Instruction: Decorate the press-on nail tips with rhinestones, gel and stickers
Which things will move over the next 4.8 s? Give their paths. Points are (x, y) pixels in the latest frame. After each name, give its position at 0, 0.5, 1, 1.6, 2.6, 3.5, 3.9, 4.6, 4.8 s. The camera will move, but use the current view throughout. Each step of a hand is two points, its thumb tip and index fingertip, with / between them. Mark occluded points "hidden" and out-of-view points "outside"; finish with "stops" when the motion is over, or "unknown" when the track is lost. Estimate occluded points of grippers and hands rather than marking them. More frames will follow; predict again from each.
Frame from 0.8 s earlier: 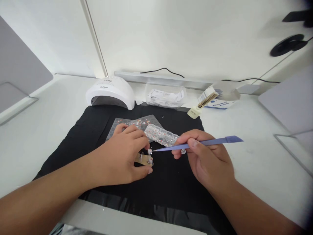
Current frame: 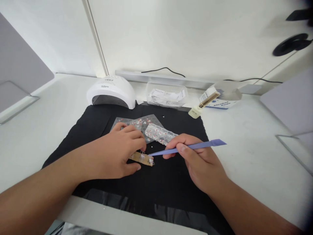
left hand: (136, 163)/(140, 157) (137, 160)/(140, 155) (135, 163)/(139, 155) (136, 164)/(140, 154) (138, 159)/(138, 155) (137, 158)/(138, 155) (137, 161)/(139, 155) (137, 159)/(140, 155) (136, 152)/(142, 156)

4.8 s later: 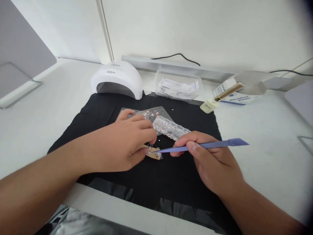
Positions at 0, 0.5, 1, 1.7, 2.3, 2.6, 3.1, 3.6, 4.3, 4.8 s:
purple tweezers: (200, 146) (199, 146) (212, 143) (217, 137) (218, 131) (218, 131) (220, 131) (220, 131) (221, 129) (220, 127)
left hand: (143, 145)/(149, 149) (142, 144)/(150, 150) (144, 148)/(154, 160) (142, 147)/(155, 162) (143, 143)/(151, 156) (144, 145)/(152, 157) (147, 145)/(152, 148) (139, 115)/(141, 116) (131, 104)/(132, 105) (134, 110)/(136, 106)
right hand: (183, 139)/(174, 146) (184, 141)/(175, 146) (198, 134)/(188, 140) (210, 126)/(199, 133) (217, 120)/(208, 126) (216, 120)/(207, 126) (217, 120)/(208, 126) (219, 119)/(207, 127) (220, 117)/(206, 126) (215, 116)/(206, 123)

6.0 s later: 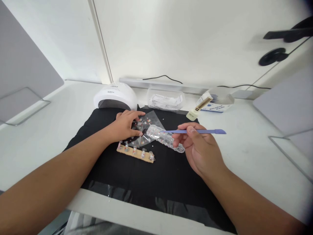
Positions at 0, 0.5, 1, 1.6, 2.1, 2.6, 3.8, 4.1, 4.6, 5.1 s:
purple tweezers: (192, 132) (196, 131) (198, 131) (200, 149) (207, 146) (211, 145) (213, 143) (212, 144) (213, 147) (211, 148)
clear sticker sheet with red and white cartoon designs: (149, 125) (150, 128) (154, 122) (172, 118) (171, 120) (172, 121) (173, 119) (171, 118) (169, 118) (167, 120)
left hand: (140, 133)/(145, 115) (140, 126)/(143, 122) (141, 125)/(140, 121) (145, 128)/(145, 124) (147, 133)/(150, 130) (150, 142)/(153, 130) (155, 148)/(161, 135) (156, 149)/(163, 136) (161, 155)/(163, 138) (159, 152)/(162, 142)
right hand: (185, 124)/(179, 128) (191, 124)/(184, 128) (195, 123)/(186, 127) (201, 147)/(184, 144) (207, 141)/(192, 141) (211, 141)/(199, 139) (217, 141)/(201, 136) (218, 143)/(199, 137) (218, 147)/(201, 140) (217, 149)/(199, 140)

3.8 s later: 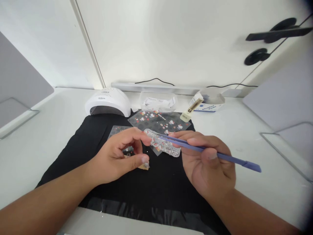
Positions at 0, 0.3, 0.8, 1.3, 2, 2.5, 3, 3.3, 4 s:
purple tweezers: (203, 150) (203, 152) (204, 155) (202, 156) (198, 159) (198, 160) (200, 160) (202, 159) (202, 161)
clear sticker sheet with red and white cartoon designs: (159, 129) (158, 129) (155, 130) (154, 131) (142, 124) (144, 126) (147, 130) (150, 130) (151, 131)
left hand: (147, 157)/(153, 143) (149, 157)/(154, 144) (154, 164)/(155, 146) (152, 161)/(154, 150) (140, 142)/(140, 132) (137, 145)/(139, 136) (136, 151)/(140, 145) (141, 155)/(140, 143) (144, 151)/(146, 139)
right hand: (208, 147)/(191, 143) (208, 149)/(189, 145) (209, 155)/(191, 149) (208, 156)/(189, 149) (206, 160)/(183, 154) (208, 160)/(184, 155) (209, 160)/(184, 156) (213, 157)/(187, 153) (209, 164)/(187, 154)

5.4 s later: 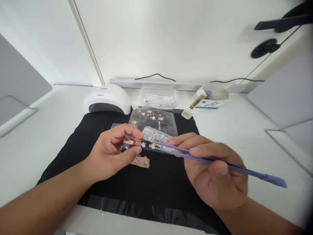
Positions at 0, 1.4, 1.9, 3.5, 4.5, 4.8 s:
purple tweezers: (210, 161) (217, 173) (217, 172) (218, 178) (217, 174) (217, 177)
left hand: (141, 148)/(142, 139) (145, 150)/(148, 137) (144, 149)/(148, 139) (144, 154)/(149, 152) (145, 151)/(152, 144) (144, 151)/(150, 148)
right hand: (219, 161)/(193, 153) (213, 177)/(194, 165) (213, 172)/(193, 163) (214, 179)/(193, 172) (213, 173)/(192, 165) (212, 176)/(189, 167)

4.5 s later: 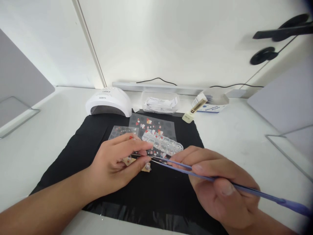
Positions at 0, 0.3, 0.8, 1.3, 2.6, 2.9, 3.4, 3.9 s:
clear sticker sheet with red and white cartoon designs: (152, 138) (151, 140) (150, 143) (150, 143) (150, 145) stops
left hand: (147, 155)/(154, 148) (146, 156)/(152, 152) (148, 158)/(151, 155) stops

